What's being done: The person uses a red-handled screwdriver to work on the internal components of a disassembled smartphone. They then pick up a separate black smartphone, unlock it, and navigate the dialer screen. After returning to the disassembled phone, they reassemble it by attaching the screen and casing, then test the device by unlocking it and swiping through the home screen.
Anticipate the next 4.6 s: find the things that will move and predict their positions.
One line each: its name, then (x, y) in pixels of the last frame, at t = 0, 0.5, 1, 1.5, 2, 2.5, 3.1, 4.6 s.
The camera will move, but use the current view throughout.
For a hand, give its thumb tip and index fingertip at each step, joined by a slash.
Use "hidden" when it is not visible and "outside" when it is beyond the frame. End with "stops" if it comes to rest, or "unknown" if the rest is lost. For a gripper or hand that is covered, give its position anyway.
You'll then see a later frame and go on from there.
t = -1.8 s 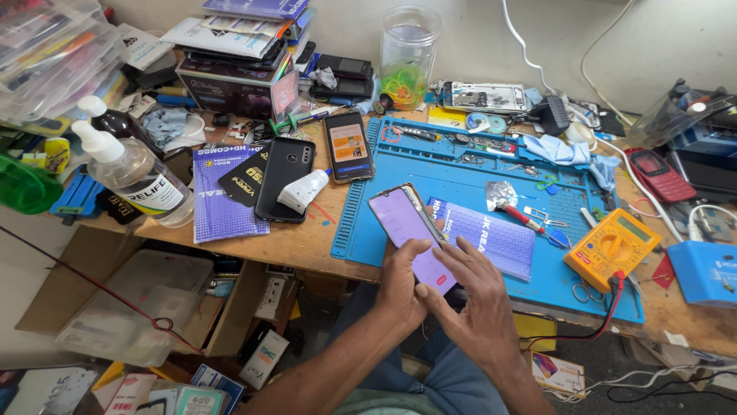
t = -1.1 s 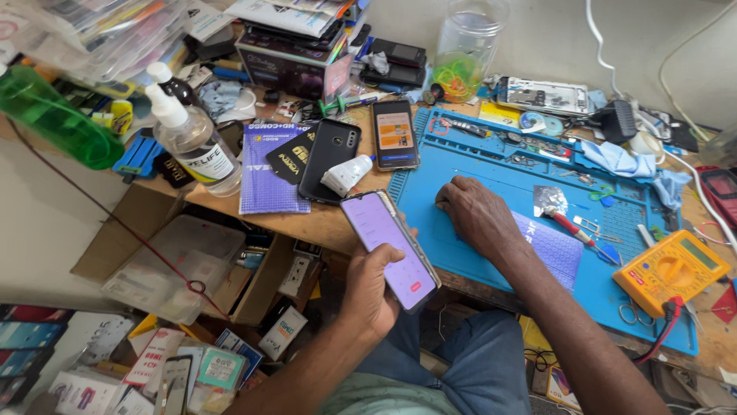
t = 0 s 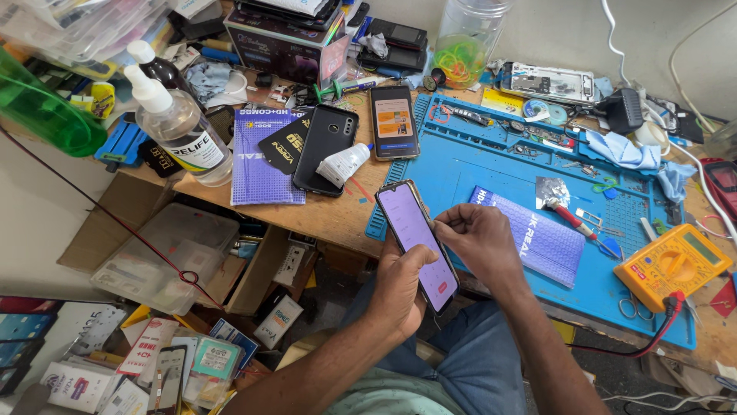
left hand: (430, 255)/(421, 214) (432, 254)/(426, 212) (432, 254)/(423, 213) (430, 254)/(420, 215) (427, 253)/(419, 216) (428, 254)/(419, 216) (427, 248)/(418, 209) (411, 232)/(412, 212)
right hand: (435, 226)/(438, 225) (441, 222)/(436, 227) (439, 224)/(438, 226) (437, 224)/(437, 226) (437, 228)/(435, 227) (433, 220)/(435, 226) (423, 298)/(438, 244) (424, 289)/(433, 246)

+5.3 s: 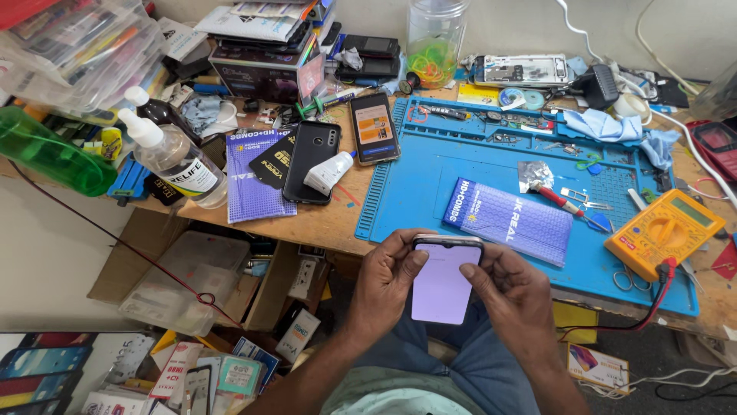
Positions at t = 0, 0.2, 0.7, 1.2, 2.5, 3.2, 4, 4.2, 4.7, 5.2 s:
black touchscreen smartphone: (443, 279) (447, 281) (445, 288) (438, 289) (489, 216) (491, 220) (474, 216) (474, 218) (490, 220) (526, 222)
left hand: (427, 254)/(436, 239) (432, 262)/(438, 250) (433, 268)/(442, 257) (422, 261)/(427, 242) (461, 202)/(464, 190) (460, 212)/(466, 199) (463, 214)/(465, 199) (464, 213)/(465, 198) (460, 210)/(460, 198) (517, 212)/(529, 192)
right hand: (467, 269)/(467, 254) (474, 277)/(475, 254) (474, 281)/(476, 262) (455, 292)/(456, 274) (519, 223)/(523, 204) (516, 226)/(523, 201) (494, 223)/(482, 205) (495, 223)/(483, 207) (520, 232)/(530, 201) (532, 229)/(542, 200)

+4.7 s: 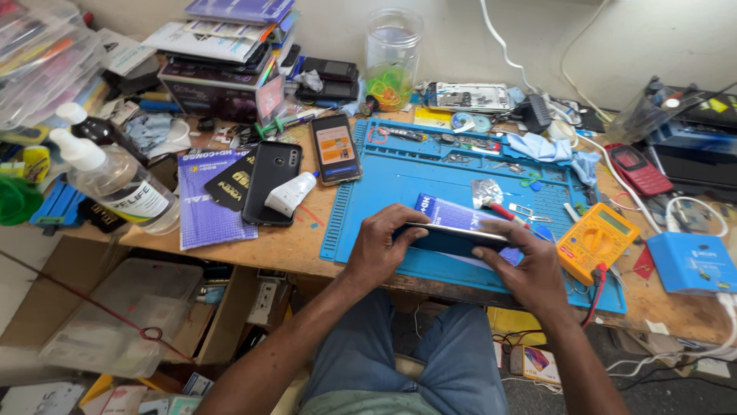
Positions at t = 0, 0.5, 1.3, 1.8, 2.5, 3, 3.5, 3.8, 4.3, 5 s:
black touchscreen smartphone: (451, 239) (485, 241) (450, 224) (442, 235) (463, 234) (483, 236) (393, 178) (376, 215) (393, 237) (422, 234)
left hand: (424, 230)/(423, 219) (477, 232)/(486, 214) (431, 217)/(437, 201) (413, 224)/(426, 212) (420, 227)/(443, 215) (460, 230)/(466, 220) (373, 171)/(380, 161) (363, 205)/(362, 191) (379, 227)/(377, 217) (419, 222)/(419, 217)
right hand: (478, 250)/(487, 221) (491, 248)/(497, 220) (464, 232)/(464, 215) (468, 238)/(458, 227) (501, 248)/(498, 230) (496, 246)/(507, 237) (544, 204)/(544, 195) (539, 207)/(539, 203) (524, 216)/(525, 208) (532, 211)/(535, 206)

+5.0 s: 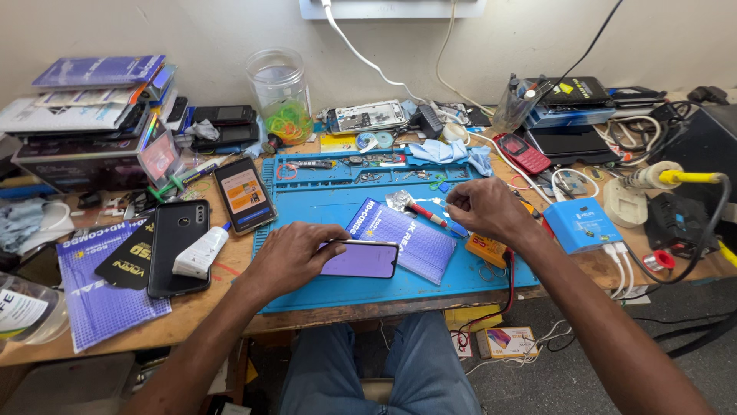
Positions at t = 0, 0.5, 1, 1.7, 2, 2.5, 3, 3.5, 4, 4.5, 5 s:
black touchscreen smartphone: (351, 258) (354, 260) (359, 260) (365, 259) (365, 259) (367, 258) (366, 260) (347, 241) (342, 244) (339, 248) (351, 271)
thin metal pry tool: (444, 206) (426, 225) (409, 219) (380, 236) (379, 238) hidden hidden hidden hidden hidden hidden
left hand: (345, 247)/(345, 241) (343, 252)/(345, 242) (363, 253)/(362, 243) (364, 252)/(366, 242) (364, 251)/(367, 241) (365, 251)/(363, 241) (363, 252)/(365, 241) (319, 221)/(329, 215) (291, 240)/(350, 216) (287, 247)/(350, 220) (292, 273)/(362, 240)
right hand: (450, 208)/(452, 203) (435, 230)/(430, 222) (423, 225)/(418, 213) (399, 237)/(380, 228) (399, 241)/(378, 230) (393, 247)/(369, 233) (387, 265)/(385, 248) (376, 289)/(376, 252) (364, 295)/(370, 250) (372, 297)/(370, 252) (382, 323)/(379, 275)

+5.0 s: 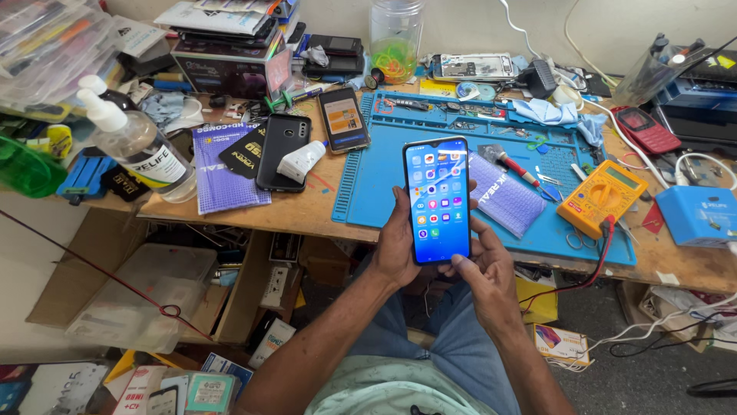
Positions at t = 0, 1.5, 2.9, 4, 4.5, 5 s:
black touchscreen smartphone: (438, 202) outside outside outside outside outside
left hand: (390, 186)/(454, 174) (400, 389)/(499, 391) outside/(468, 369) outside/(465, 369) outside/(464, 368) outside/(462, 363)
right hand: (455, 256)/(460, 215) outside/(632, 390) outside outside outside outside

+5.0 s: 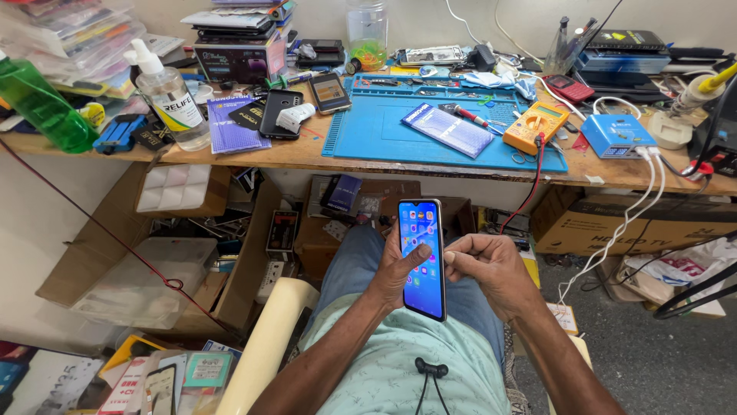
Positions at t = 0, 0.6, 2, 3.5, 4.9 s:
black touchscreen smartphone: (421, 258) (421, 257) (422, 250) (399, 235) (402, 236)
left hand: (427, 247)/(426, 222) (427, 246)/(423, 221) (424, 237)/(422, 216) (355, 203)/(412, 194) (360, 208)/(414, 203)
right hand: (449, 257)/(445, 258) (449, 256)/(446, 257) (452, 248)/(446, 251) (427, 266)/(419, 261) (429, 266)/(423, 265)

